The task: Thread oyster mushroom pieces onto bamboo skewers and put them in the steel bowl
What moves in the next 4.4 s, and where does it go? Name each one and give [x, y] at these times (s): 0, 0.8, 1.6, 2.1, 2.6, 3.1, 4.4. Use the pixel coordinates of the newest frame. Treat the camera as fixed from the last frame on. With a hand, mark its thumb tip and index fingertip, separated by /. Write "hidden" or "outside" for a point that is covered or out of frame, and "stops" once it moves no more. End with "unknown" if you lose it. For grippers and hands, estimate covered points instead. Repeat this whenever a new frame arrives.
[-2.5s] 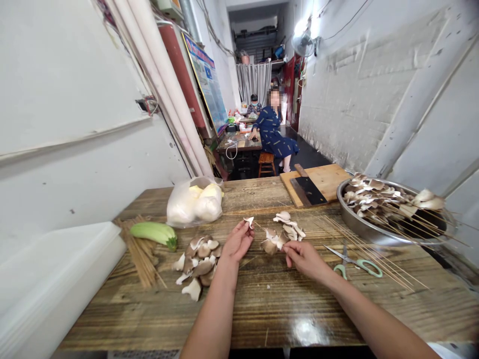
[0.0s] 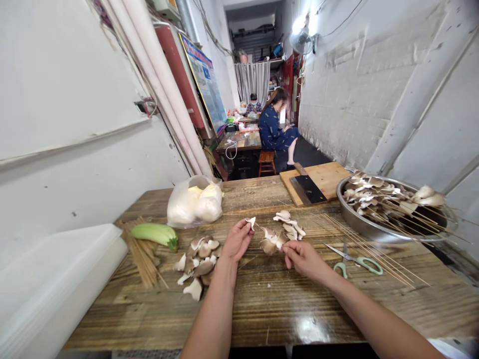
bamboo skewer with mushrooms: [274, 240] [274, 239] [273, 244] [298, 214] [290, 220] [280, 232] [277, 240]
small white oyster mushroom piece: [251, 222] [263, 227] [263, 234] [291, 203] [282, 208] [269, 223] [253, 222]
left hand: [251, 224]/[251, 221] [262, 230]/[262, 225] [262, 230]/[262, 234] [266, 231]/[266, 228] [282, 231]/[281, 224] [265, 225]/[263, 220] [252, 222]/[250, 218]
right hand: [282, 248]/[282, 260] [281, 245]/[280, 253] [281, 249]/[283, 262] [302, 225]/[300, 235] [299, 228]/[294, 235] [285, 239]/[287, 250] [288, 247]/[294, 263]

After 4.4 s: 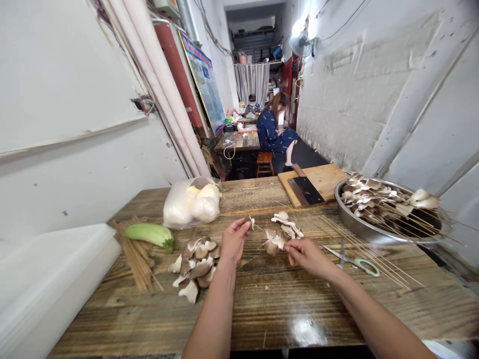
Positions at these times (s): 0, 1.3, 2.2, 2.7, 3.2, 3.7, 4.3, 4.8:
bamboo skewer with mushrooms: [275, 241] [273, 242] [274, 241] [272, 239] [285, 225] [296, 216] [297, 215] [280, 229]
small white oyster mushroom piece: [251, 222] hidden [259, 227] [263, 228] [276, 215] [290, 205] [290, 204] [271, 220]
slender oyster mushroom piece: hidden hidden hidden hidden hidden [290, 237] [278, 237] [254, 218]
right hand: [286, 248]/[292, 265] [284, 250]/[285, 262] [284, 247]/[288, 262] [280, 246]/[281, 255] [290, 232]/[290, 244] [301, 223]/[298, 228] [301, 223]/[298, 230] [287, 237]/[286, 247]

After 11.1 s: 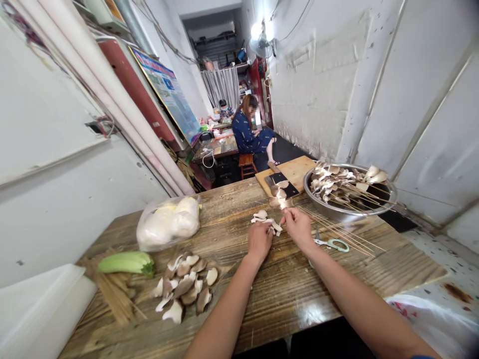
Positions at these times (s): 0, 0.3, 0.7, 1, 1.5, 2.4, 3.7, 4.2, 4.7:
bamboo skewer with mushrooms: [281, 197] [278, 199] [253, 216] [243, 225] [234, 234] [242, 245] [207, 263] stops
slender oyster mushroom piece: [282, 184] [278, 187] [258, 200] [248, 212] [239, 224] [243, 235] hidden hidden hidden
brown-capped oyster mushroom piece: [269, 228] [268, 224] [234, 230] [232, 228] [222, 225] [224, 220] [249, 234] [252, 240] [245, 236]
left hand: [273, 232]/[277, 227] [268, 229]/[269, 227] [232, 231]/[231, 229] [229, 230]/[227, 228] [221, 228]/[218, 224] [222, 230]/[219, 225] [245, 238]/[247, 230] [248, 244]/[255, 242] [240, 238]/[241, 236]
right hand: [286, 210]/[281, 216] [283, 213]/[278, 219] [270, 225]/[271, 235] [264, 235]/[266, 246] [261, 242]/[265, 254] [264, 248]/[267, 257] [249, 236]/[245, 233] [255, 242]/[252, 248] [257, 243]/[249, 229]

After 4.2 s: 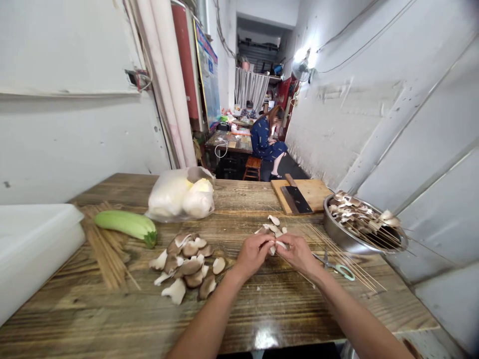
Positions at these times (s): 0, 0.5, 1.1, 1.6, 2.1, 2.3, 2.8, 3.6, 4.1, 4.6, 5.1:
bamboo skewer with mushrooms: [283, 254] [283, 254] [283, 254] [277, 235] [281, 223] [280, 225] [277, 229] [284, 229] stops
slender oyster mushroom piece: hidden hidden [259, 226] [262, 225] [268, 213] [264, 217] [260, 220] stops
brown-capped oyster mushroom piece: [275, 242] [267, 236] [250, 230] [247, 218] [239, 214] [244, 216] [251, 218] [246, 217] [243, 218] [244, 220] [246, 221]
left hand: [274, 244]/[280, 245] [263, 236]/[262, 235] [253, 229]/[252, 227] [243, 224]/[244, 221] [238, 223]/[238, 219] [243, 224]/[241, 220] [250, 223]/[246, 221] [245, 222]/[243, 220] stops
right hand: [277, 245]/[272, 250] [276, 246]/[270, 231] [287, 249]/[285, 247] [287, 249]/[285, 254] [288, 243]/[286, 242] [288, 246]/[285, 245] [285, 248]/[281, 247] stops

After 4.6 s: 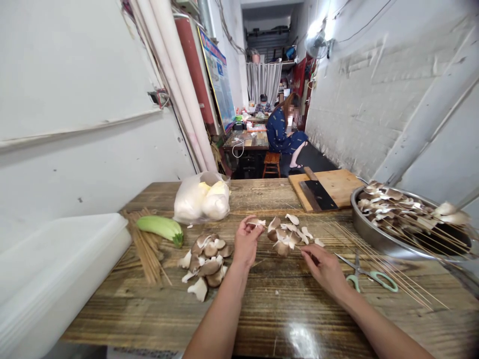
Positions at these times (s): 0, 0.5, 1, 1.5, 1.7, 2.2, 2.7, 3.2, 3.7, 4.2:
brown-capped oyster mushroom piece: [257, 222] [260, 223] [257, 220] [257, 220] [257, 220] [258, 220] [259, 220] [264, 223] [267, 225] [270, 226]
left hand: [262, 225]/[254, 216] [259, 224]/[254, 220] [256, 223]/[250, 220] [256, 223]/[250, 220] [256, 223]/[250, 220] [258, 224]/[252, 221] [258, 223]/[253, 220] [265, 227]/[260, 223] [262, 224]/[261, 219] [267, 227]/[268, 225]

